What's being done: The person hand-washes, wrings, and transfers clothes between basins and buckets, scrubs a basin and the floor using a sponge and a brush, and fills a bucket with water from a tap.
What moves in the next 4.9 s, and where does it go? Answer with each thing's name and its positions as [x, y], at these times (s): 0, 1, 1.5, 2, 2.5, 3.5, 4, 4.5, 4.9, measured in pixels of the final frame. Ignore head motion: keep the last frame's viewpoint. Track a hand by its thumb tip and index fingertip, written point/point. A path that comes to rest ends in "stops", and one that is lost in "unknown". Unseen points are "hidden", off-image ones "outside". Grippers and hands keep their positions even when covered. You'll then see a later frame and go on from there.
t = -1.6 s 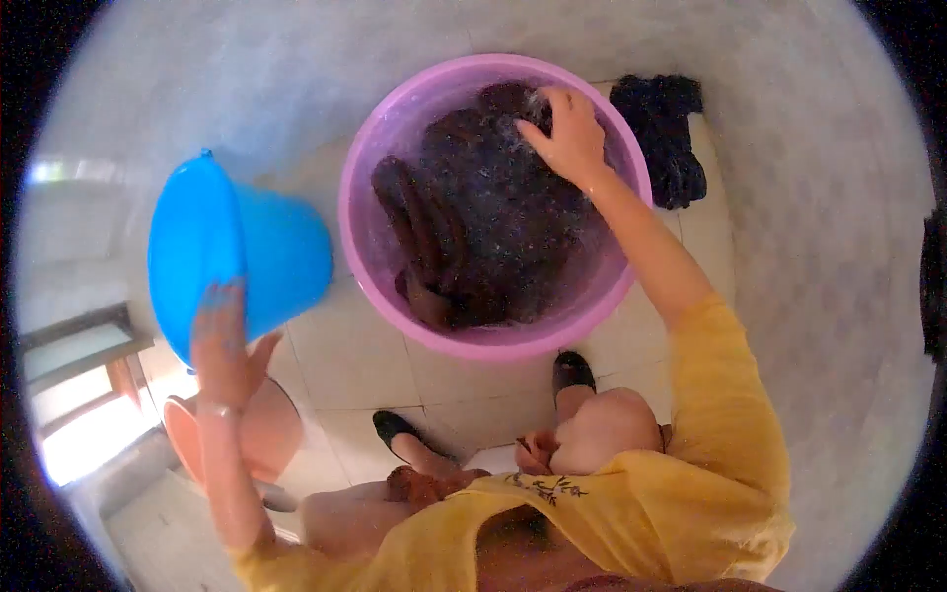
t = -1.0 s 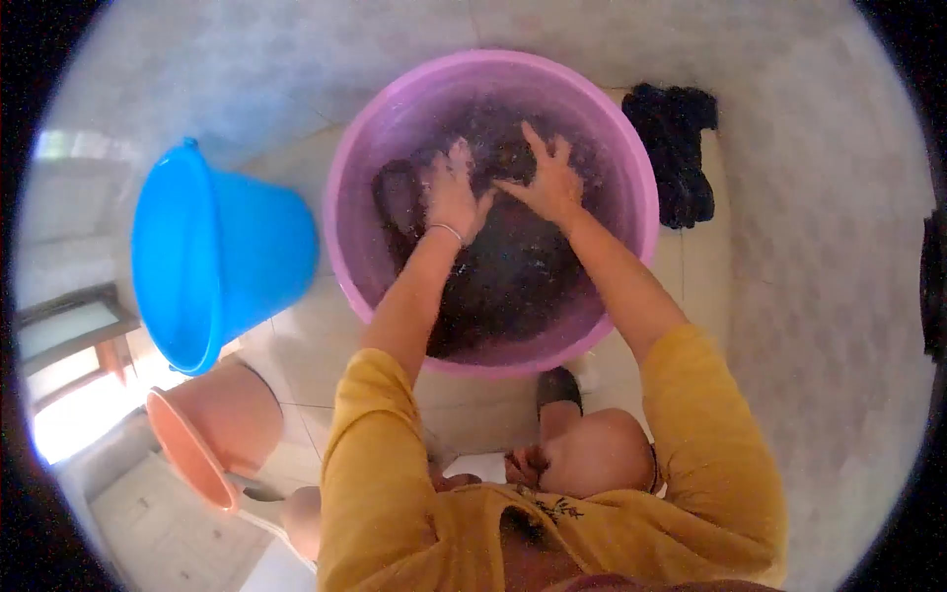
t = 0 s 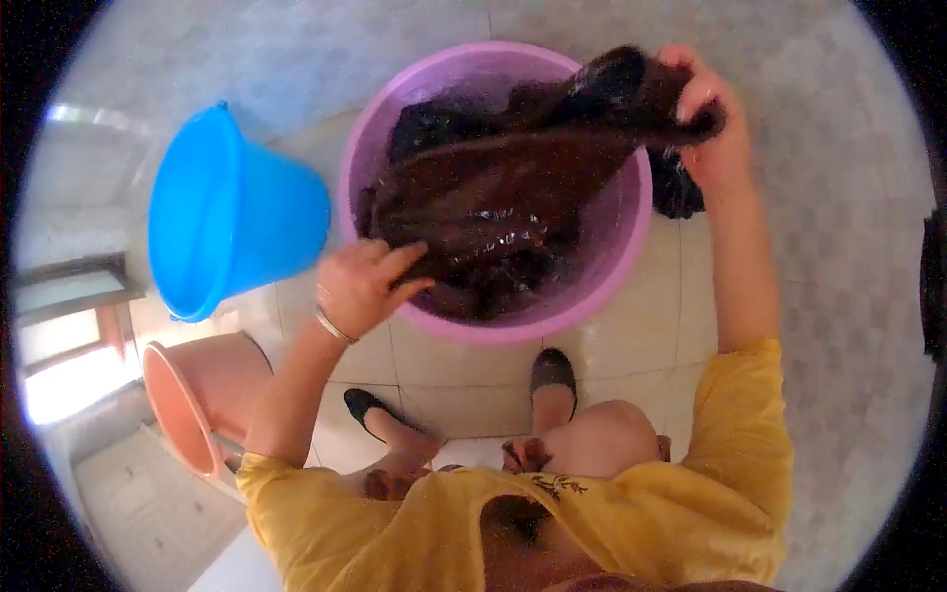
dark brown garment: [511, 185] [490, 211] [506, 216] [503, 209] [481, 206] [503, 196] [520, 198] stops
left hand: [425, 287]/[416, 247] [537, 315]/[518, 269] [498, 209]/[449, 156] [515, 198]/[492, 162] [413, 215]/[412, 191] [392, 228]/[397, 174] [488, 221]/[464, 162] [437, 229]/[424, 189] [418, 199]/[414, 184]
right hand: [665, 119]/[685, 111] [505, 188]/[519, 158] [565, 164]/[585, 123] [547, 167]/[550, 127] [489, 159]/[476, 114] [624, 164]/[629, 114] [509, 191]/[519, 147] [469, 157]/[480, 116] [465, 154]/[474, 132]

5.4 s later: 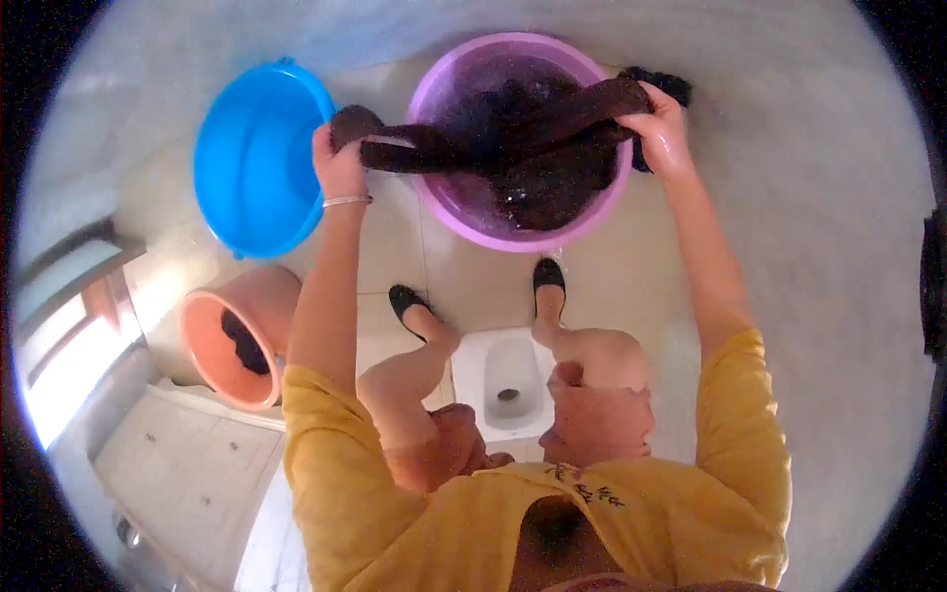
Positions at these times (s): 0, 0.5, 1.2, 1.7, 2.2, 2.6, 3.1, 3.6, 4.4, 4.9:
dark brown garment: [511, 145] [604, 133] [688, 200] hidden hidden [650, 179] [547, 191] [527, 153] [525, 146] [551, 173]
left hand: [366, 131]/[353, 118] [175, 291]/[157, 138] [97, 204]/[123, 204] unknown
right hand: [621, 114]/[615, 88] [843, 239]/[821, 148] [875, 255]/[852, 209] unknown

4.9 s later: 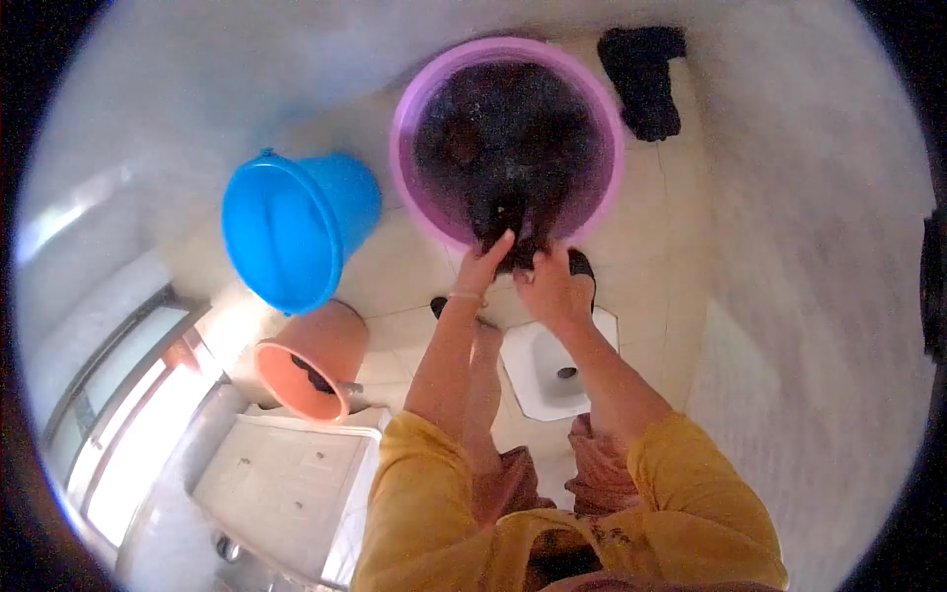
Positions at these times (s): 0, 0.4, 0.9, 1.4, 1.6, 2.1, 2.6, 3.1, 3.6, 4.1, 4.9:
dark brown garment: [503, 163] [536, 191] hidden hidden hidden hidden hidden outside [281, 507] [294, 534] hidden
left hand: [507, 233]/[507, 244] [514, 333]/[502, 325] unknown
right hand: [524, 274]/[536, 250] [519, 425]/[518, 386] unknown

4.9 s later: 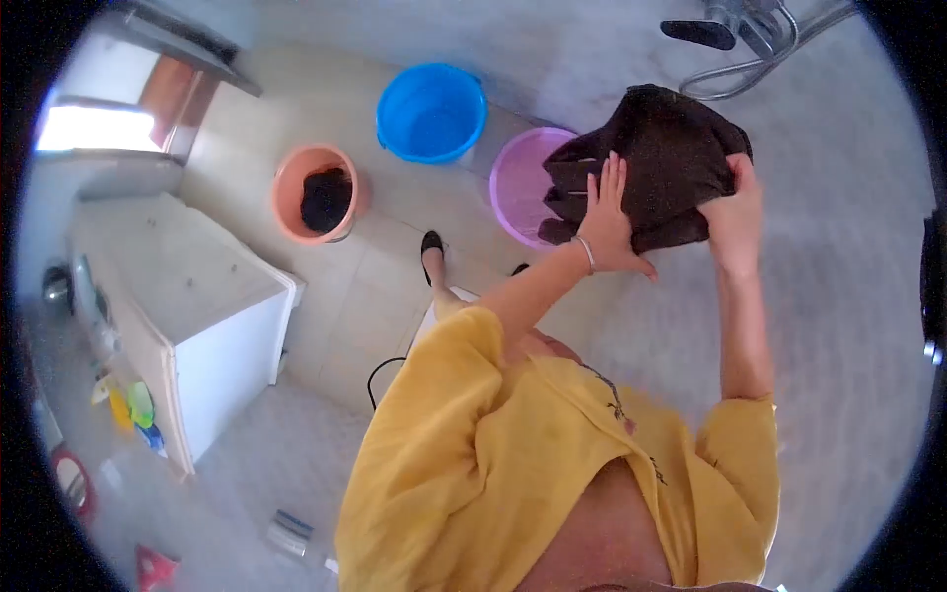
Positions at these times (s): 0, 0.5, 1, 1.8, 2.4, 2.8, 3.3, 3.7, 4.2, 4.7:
dark brown garment: [661, 166] [678, 175] [661, 150] [460, 43] [375, 58] [382, 73] [375, 75] [386, 69] [389, 47] [389, 41]
blue plastic bucket: [431, 112] [431, 112] [431, 112] [431, 112] [431, 112] [436, 103] [435, 63] [437, 112] [446, 115] [479, 161]
left hand: [648, 279]/[632, 179] [675, 216]/[654, 172] [654, 201]/[631, 156] [375, 36]/[416, 41] [367, 55]/[383, 45] [365, 61]/[384, 64] [369, 54]/[384, 48] [367, 58]/[382, 60] [370, 36]/[380, 47] [381, 32]/[393, 51]
right hand: [702, 196]/[716, 166] [698, 211]/[732, 174] [669, 250]/[707, 197] [438, 97]/[463, 63] [383, 69]/[395, 41] [467, 138]/[463, 142] [510, 90]/[507, 80] [443, 167]/[444, 164] [439, 144]/[442, 145] [451, 148]/[449, 152]

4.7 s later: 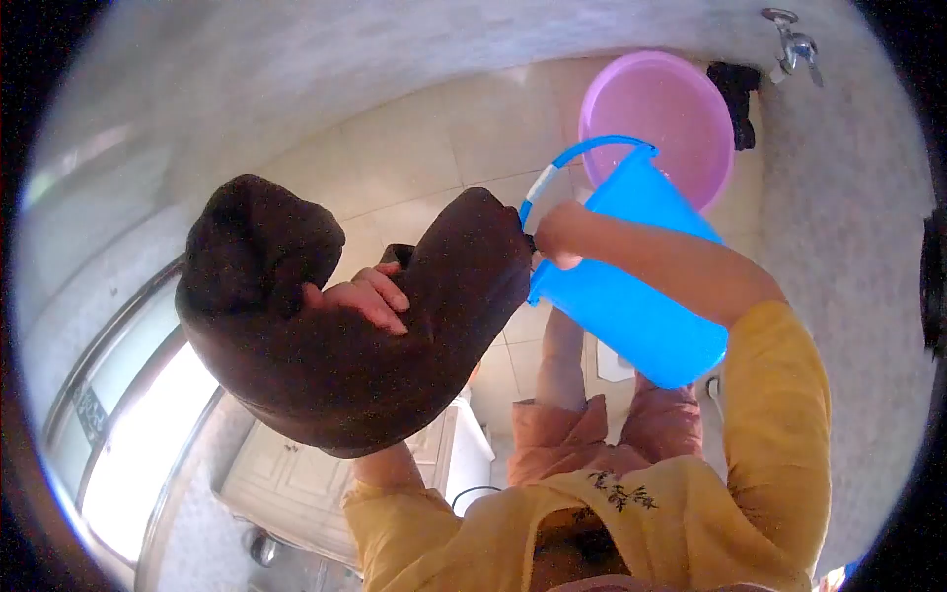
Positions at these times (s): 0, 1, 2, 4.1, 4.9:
dark brown garment: [355, 348] [337, 320] [414, 166] hidden hidden
blue plastic bucket: [633, 269] [433, 184] [406, 170] stops
left hand: [303, 290]/[380, 329] [268, 306]/[293, 283] [423, 232]/[418, 221] [647, 209]/[650, 199] unknown
right hand: [569, 255]/[567, 255] [497, 260]/[498, 259] [533, 249]/[533, 243] [746, 174]/[762, 145] unknown

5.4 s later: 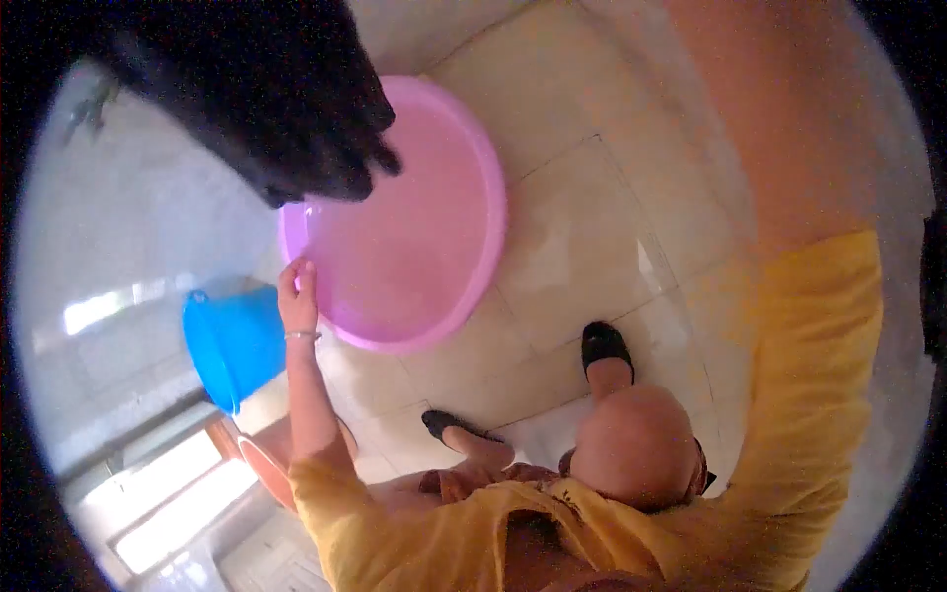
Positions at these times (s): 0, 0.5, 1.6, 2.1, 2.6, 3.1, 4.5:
pink plastic basin: hidden [402, 211] [416, 226] [396, 234] [369, 247] [342, 258] [401, 219]
yellow sponge: hidden hidden [381, 95] [453, 136] [499, 308] [324, 163] [430, 76]

